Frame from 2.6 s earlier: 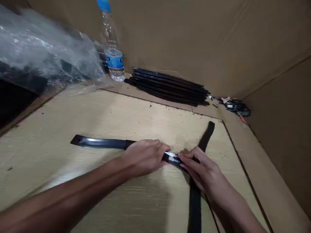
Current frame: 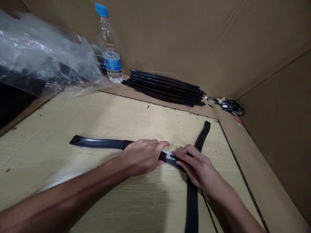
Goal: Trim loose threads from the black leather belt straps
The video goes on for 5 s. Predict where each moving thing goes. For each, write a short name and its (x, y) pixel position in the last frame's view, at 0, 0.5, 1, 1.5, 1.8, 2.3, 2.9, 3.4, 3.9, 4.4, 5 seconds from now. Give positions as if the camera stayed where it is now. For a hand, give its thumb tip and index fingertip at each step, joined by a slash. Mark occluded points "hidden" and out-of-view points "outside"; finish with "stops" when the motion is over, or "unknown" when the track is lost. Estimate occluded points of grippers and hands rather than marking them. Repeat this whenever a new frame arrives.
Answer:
black strap with dark brown middle sleeve: (142, 150) (142, 149) (144, 149) (149, 148) (158, 142) (158, 143) (159, 142) (163, 143) (170, 138) (171, 139) (169, 144)
metal thread snips: (175, 159) (186, 148) (185, 145) stops
left hand: (163, 161)/(166, 145) (163, 162)/(166, 151) (164, 163)/(164, 155) (160, 151)/(174, 141) (149, 142)/(162, 130) (147, 145)/(159, 136) (151, 143)/(160, 136) (158, 145)/(163, 130) (155, 140)/(152, 134) (156, 141)/(153, 135) (151, 142)/(162, 138)
right hand: (179, 162)/(169, 154) (190, 151)/(183, 146) (180, 164)/(177, 152) (179, 162)/(173, 152) (187, 158)/(180, 147) (191, 158)/(177, 148) (192, 157)/(178, 147) (192, 155)/(184, 141) (200, 149)/(193, 140) (199, 150)/(192, 141) (195, 154)/(189, 146)

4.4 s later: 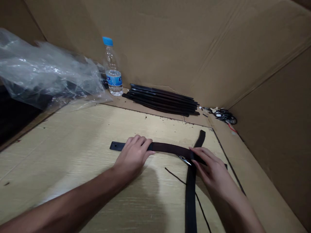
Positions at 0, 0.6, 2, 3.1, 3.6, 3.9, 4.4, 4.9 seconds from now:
black strap with dark brown middle sleeve: (167, 148) (165, 153) (169, 169) (165, 167) (163, 162) (162, 162) (160, 156) (160, 156)
left hand: (153, 151)/(151, 145) (148, 152)/(158, 147) (165, 170)/(163, 167) (162, 165)/(160, 167) (163, 167)/(165, 159) (161, 164)/(163, 157) (156, 156)/(163, 153) (161, 157)/(164, 153)
right hand: (195, 159)/(188, 150) (190, 163)/(185, 155) (175, 173)/(173, 172) (178, 170)/(176, 159) (192, 164)/(185, 161) (184, 167)/(180, 160) (184, 169)/(178, 161) (185, 169)/(178, 163)

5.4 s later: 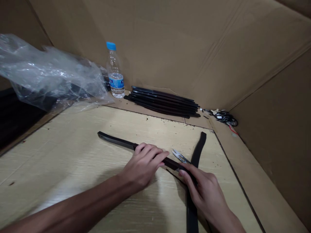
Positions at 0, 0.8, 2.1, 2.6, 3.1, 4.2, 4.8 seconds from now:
black strap with dark brown middle sleeve: (161, 159) (166, 152) (158, 159) (152, 169) (148, 169) (161, 156) (161, 158)
left hand: (165, 161)/(169, 155) (168, 175)/(175, 149) (162, 167)/(171, 152) (159, 162)/(154, 167) (151, 172)/(151, 169) (150, 155)/(159, 148) (153, 161)/(162, 150)
right hand: (183, 172)/(176, 166) (185, 167)/(180, 166) (173, 174)/(174, 189) (170, 187)/(168, 184) (170, 188)/(166, 185) (179, 173)/(179, 169) (177, 174)/(171, 156)

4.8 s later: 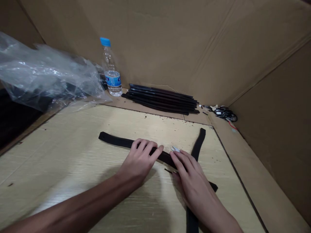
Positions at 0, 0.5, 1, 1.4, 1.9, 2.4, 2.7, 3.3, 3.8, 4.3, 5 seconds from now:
black strap with dark brown middle sleeve: (160, 155) (160, 155) (161, 155) (161, 155) (156, 152) (157, 153) (158, 153) (158, 153) (167, 155) (171, 148) (173, 150)
left hand: (152, 158)/(161, 147) (155, 158)/(162, 148) (152, 158)/(161, 148) (152, 157)/(161, 149) (154, 156)/(160, 147) (156, 156)/(161, 147) (156, 156)/(161, 147) (155, 157)/(161, 148) (165, 166)/(173, 151) (169, 184)/(177, 155) (169, 179)/(177, 155)
right hand: (176, 171)/(170, 153) (164, 181)/(159, 158) (184, 182)/(175, 164) (191, 181)/(177, 183) (157, 196)/(152, 167) (156, 198)/(153, 167) (156, 198)/(153, 169) (160, 189)/(154, 167) (190, 166)/(181, 151) stops

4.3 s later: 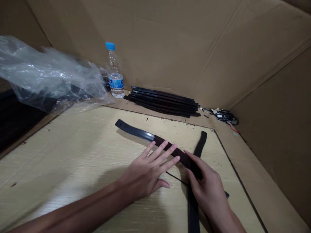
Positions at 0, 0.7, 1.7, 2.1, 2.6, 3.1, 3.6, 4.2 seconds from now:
black strap with dark brown middle sleeve: (173, 150) (175, 153) (159, 153) (160, 155) (161, 156) (159, 158) (158, 167) (148, 161)
left hand: (171, 187)/(179, 158) (171, 182)/(178, 158) (156, 159)/(162, 147) (157, 160)/(163, 149) (157, 161)/(164, 149) (158, 159)/(161, 154) (163, 168)/(166, 166) (154, 165)/(158, 161)
right hand: (189, 168)/(185, 152) (190, 168)/(184, 154) (162, 191)/(158, 166) (161, 192)/(158, 167) (161, 191)/(158, 166) (159, 195)/(158, 167) (158, 194)/(161, 175) (158, 194)/(159, 169)

